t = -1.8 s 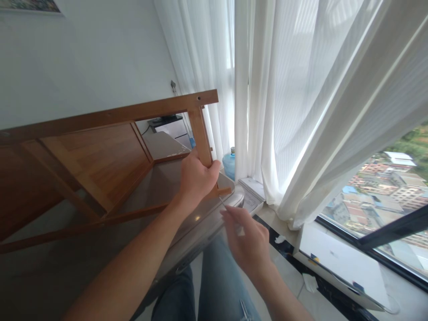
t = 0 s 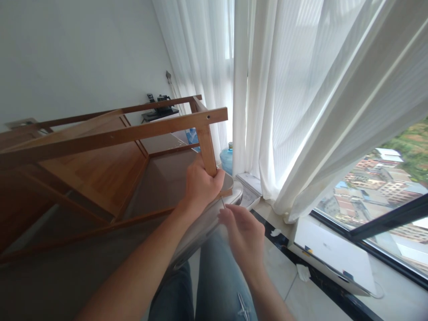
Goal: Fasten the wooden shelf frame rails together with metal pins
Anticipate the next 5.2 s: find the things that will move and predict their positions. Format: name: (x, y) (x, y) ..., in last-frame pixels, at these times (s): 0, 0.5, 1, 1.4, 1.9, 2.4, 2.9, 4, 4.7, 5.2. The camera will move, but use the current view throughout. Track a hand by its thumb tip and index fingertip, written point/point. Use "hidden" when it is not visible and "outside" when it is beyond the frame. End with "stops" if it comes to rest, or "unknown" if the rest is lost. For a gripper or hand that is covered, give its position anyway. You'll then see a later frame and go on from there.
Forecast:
left hand: (217, 168)/(213, 167) (221, 171)/(212, 165) (214, 186)/(206, 179) (205, 189)/(201, 197) (204, 192)/(200, 198) (203, 192)/(201, 198) (203, 191)/(200, 198) (225, 244)/(220, 221) (198, 133)/(205, 103) (213, 132)/(221, 125)
right hand: (225, 211)/(223, 208) (236, 207)/(231, 210) (230, 213)/(230, 209) (225, 211)/(225, 208) (225, 212)/(224, 212) (228, 205)/(231, 205) (232, 211)/(231, 210) unknown

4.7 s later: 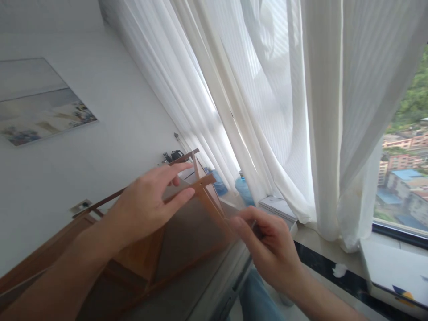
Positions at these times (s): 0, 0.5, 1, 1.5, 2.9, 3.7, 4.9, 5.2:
small metal hex key: hidden hidden hidden hidden hidden hidden (235, 229) (232, 221)
metal screw: hidden (209, 187) (196, 173) (188, 169) (199, 184) (201, 183) hidden hidden
left hand: (187, 193)/(189, 169) (199, 186)/(208, 176) (193, 173)/(199, 165) (188, 169)/(197, 163) (199, 183)/(208, 185) (191, 186)/(201, 192) (191, 188)/(194, 195) (191, 188)/(193, 196)
right hand: (234, 224)/(234, 235) (214, 191)/(216, 195) (200, 175)/(204, 177) (193, 168)/(191, 172) (200, 183)/(205, 185) (208, 188)/(205, 182) (237, 239)/(246, 240) (234, 237)/(242, 234)

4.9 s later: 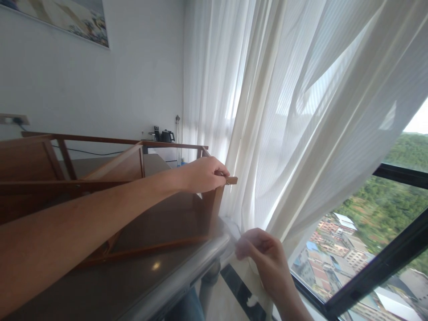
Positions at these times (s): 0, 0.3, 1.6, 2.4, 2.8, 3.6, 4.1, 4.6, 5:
small metal hex key: (237, 231) (241, 223) (238, 193) (232, 188) (230, 185) (232, 189) stops
left hand: (220, 182)/(219, 189) (222, 183)/(220, 190) (224, 182)/(223, 190) (224, 181)/(228, 188) (224, 182)/(223, 189) (223, 180)/(225, 173) (225, 181)/(227, 168) stops
right hand: (240, 238)/(241, 243) (241, 236)/(244, 237) (240, 203)/(242, 202) (238, 198)/(232, 195) (233, 206)/(230, 190) (238, 197)/(236, 197) (232, 200)/(232, 196) (234, 197)/(232, 199) (238, 195)/(237, 191)

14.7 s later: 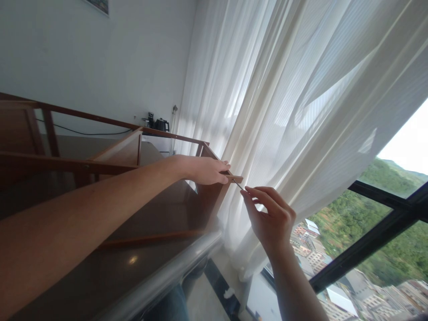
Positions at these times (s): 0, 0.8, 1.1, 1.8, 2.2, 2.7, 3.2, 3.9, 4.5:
right hand: (249, 194)/(245, 192) (242, 203)/(237, 195) (241, 201)/(238, 194) (244, 193)/(243, 186) (247, 192)/(243, 187) (246, 195)/(244, 192) (248, 195)/(244, 193) stops

